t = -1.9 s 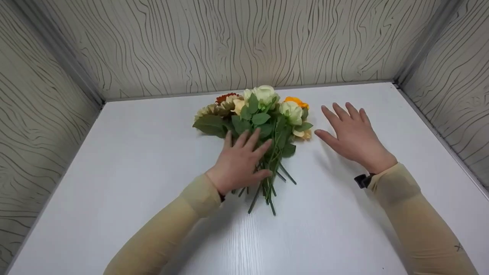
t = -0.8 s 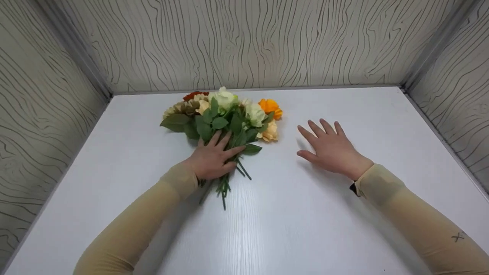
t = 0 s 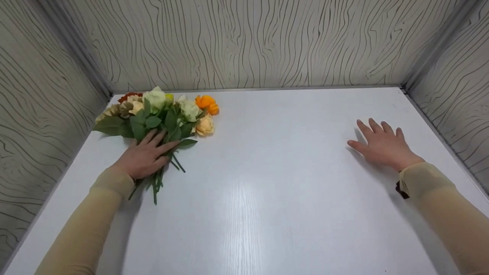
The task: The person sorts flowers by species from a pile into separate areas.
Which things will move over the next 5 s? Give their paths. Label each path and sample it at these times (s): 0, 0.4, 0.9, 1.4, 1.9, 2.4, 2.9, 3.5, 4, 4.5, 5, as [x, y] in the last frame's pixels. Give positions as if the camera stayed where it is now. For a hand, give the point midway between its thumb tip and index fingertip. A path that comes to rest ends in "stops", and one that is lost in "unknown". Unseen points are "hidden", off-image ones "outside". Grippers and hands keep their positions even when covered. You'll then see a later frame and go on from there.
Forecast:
white rose: [178, 133] [179, 134] [178, 134] [176, 130] [215, 104] [263, 109] [266, 113] [338, 103] [393, 121] [389, 125] [389, 124]
left hand: [181, 155] [180, 152] [173, 148] [177, 143] [222, 119] [269, 126] [272, 128] [262, 136] [232, 152] [212, 153] [180, 152]

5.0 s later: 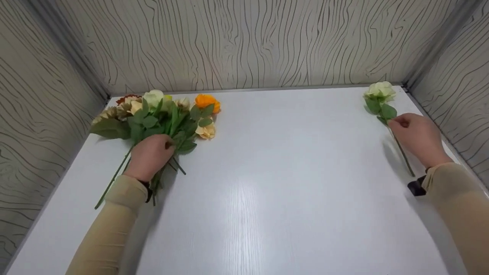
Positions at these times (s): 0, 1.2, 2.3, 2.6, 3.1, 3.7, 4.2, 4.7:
orange rose: [189, 129] [218, 111] [298, 106] [294, 107] [352, 101] [374, 118] stops
left hand: [178, 154] [221, 139] [292, 166] [293, 164] [292, 155] [287, 159] [287, 159] [244, 147]
right hand: [392, 129] [302, 145] [298, 133] [293, 138] [356, 125] [383, 140] [381, 124] [330, 126]

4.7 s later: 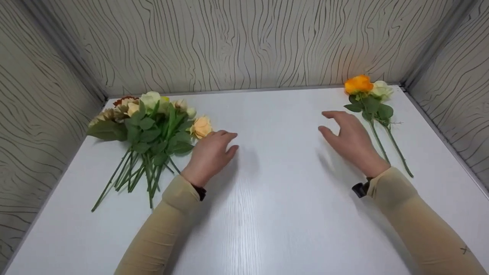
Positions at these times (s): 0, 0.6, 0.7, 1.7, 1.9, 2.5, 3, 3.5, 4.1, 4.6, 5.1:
white tulip with pink base: hidden [170, 130] [170, 130] [219, 113] [246, 114] [258, 120] [265, 120] [313, 120] [314, 126] stops
left hand: [242, 148] [170, 145] [171, 145] [227, 118] [252, 120] [265, 126] [267, 126] [282, 142] [286, 153] [266, 148] [166, 138]
right hand: [327, 127] [256, 170] [252, 174] [262, 159] [263, 156] [269, 156] [276, 150] [320, 139] [322, 142] [322, 138] [292, 141]

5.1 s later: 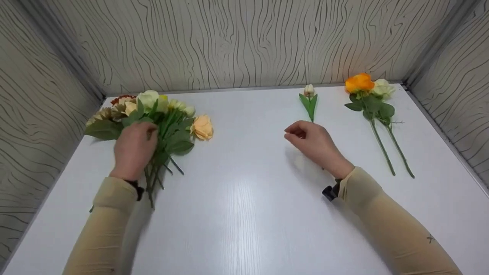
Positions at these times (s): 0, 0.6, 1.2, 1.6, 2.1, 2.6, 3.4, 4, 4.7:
large white rose: [132, 142] [131, 143] [142, 126] [221, 93] [257, 104] [260, 101] [390, 111] [384, 117] [386, 116]
left hand: [164, 138] [132, 161] [149, 142] [230, 121] [266, 126] [269, 126] [313, 169] [312, 170] [268, 148]
right hand: [291, 142] [259, 171] [264, 162] [265, 155] [267, 156] [272, 151] [395, 141] [398, 148] [344, 139]

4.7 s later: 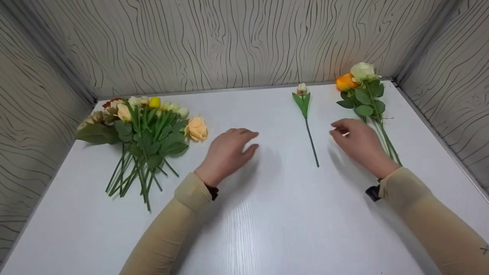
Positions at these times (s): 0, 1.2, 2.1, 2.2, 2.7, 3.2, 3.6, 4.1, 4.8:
white tulip: hidden [140, 140] [237, 105] [242, 107] [246, 116] [272, 113] [298, 123] stops
left hand: [263, 147] [146, 153] [245, 121] [250, 121] [253, 125] [265, 135] [276, 151] [276, 153] [238, 143]
right hand: [337, 136] [248, 175] [256, 159] [257, 159] [259, 158] [283, 143] [307, 144] [310, 143] [307, 137]

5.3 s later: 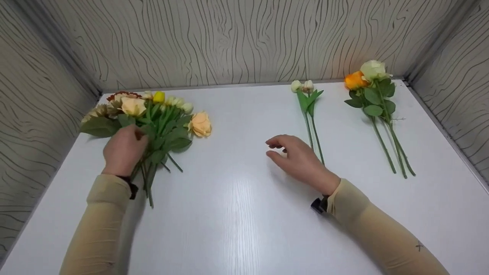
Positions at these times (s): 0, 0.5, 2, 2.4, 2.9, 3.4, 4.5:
peach rose: [141, 145] [140, 147] [253, 102] [257, 102] [261, 99] [355, 106] [355, 117]
left hand: [152, 144] [144, 163] [260, 124] [264, 125] [270, 128] [307, 164] [303, 167]
right hand: [273, 155] [236, 179] [262, 149] [265, 146] [278, 142] [362, 133] [373, 134]

